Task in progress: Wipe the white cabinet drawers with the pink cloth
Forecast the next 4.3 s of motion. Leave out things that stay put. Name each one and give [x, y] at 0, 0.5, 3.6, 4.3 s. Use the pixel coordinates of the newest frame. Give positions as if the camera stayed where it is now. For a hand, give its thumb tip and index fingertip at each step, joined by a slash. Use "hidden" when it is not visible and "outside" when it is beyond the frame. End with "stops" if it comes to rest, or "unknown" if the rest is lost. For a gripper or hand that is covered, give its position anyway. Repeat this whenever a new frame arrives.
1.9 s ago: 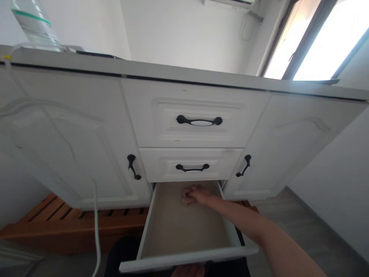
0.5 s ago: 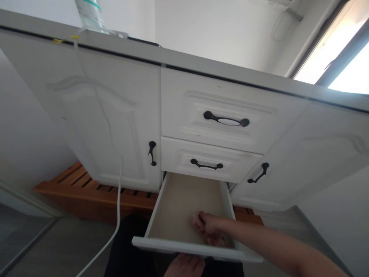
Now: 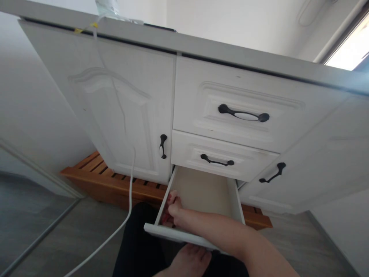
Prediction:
pink cloth: [189, 215] [165, 208] [226, 184] [185, 176]
white bottom drawer with black handle: [199, 215] [200, 214] [204, 182] [204, 182]
left hand: [206, 265]/[209, 256] [206, 264]/[208, 256] [142, 218]/[134, 215] [143, 213]/[135, 210]

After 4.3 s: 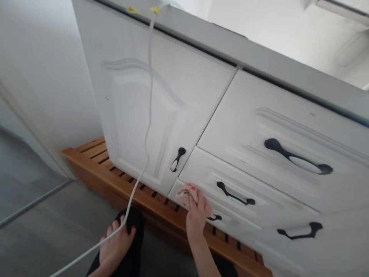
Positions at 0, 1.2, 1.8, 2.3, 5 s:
pink cloth: [190, 197] [208, 200] [173, 203] [172, 202] [205, 254]
left hand: [132, 226]/[124, 218] [131, 228]/[123, 219] [127, 229]/[120, 220] [128, 228]/[121, 220] [155, 254]/[160, 235]
right hand: [192, 204]/[187, 193] [206, 205]/[202, 198] [168, 207]/[169, 208] [169, 210]/[169, 210] [203, 269]/[204, 252]

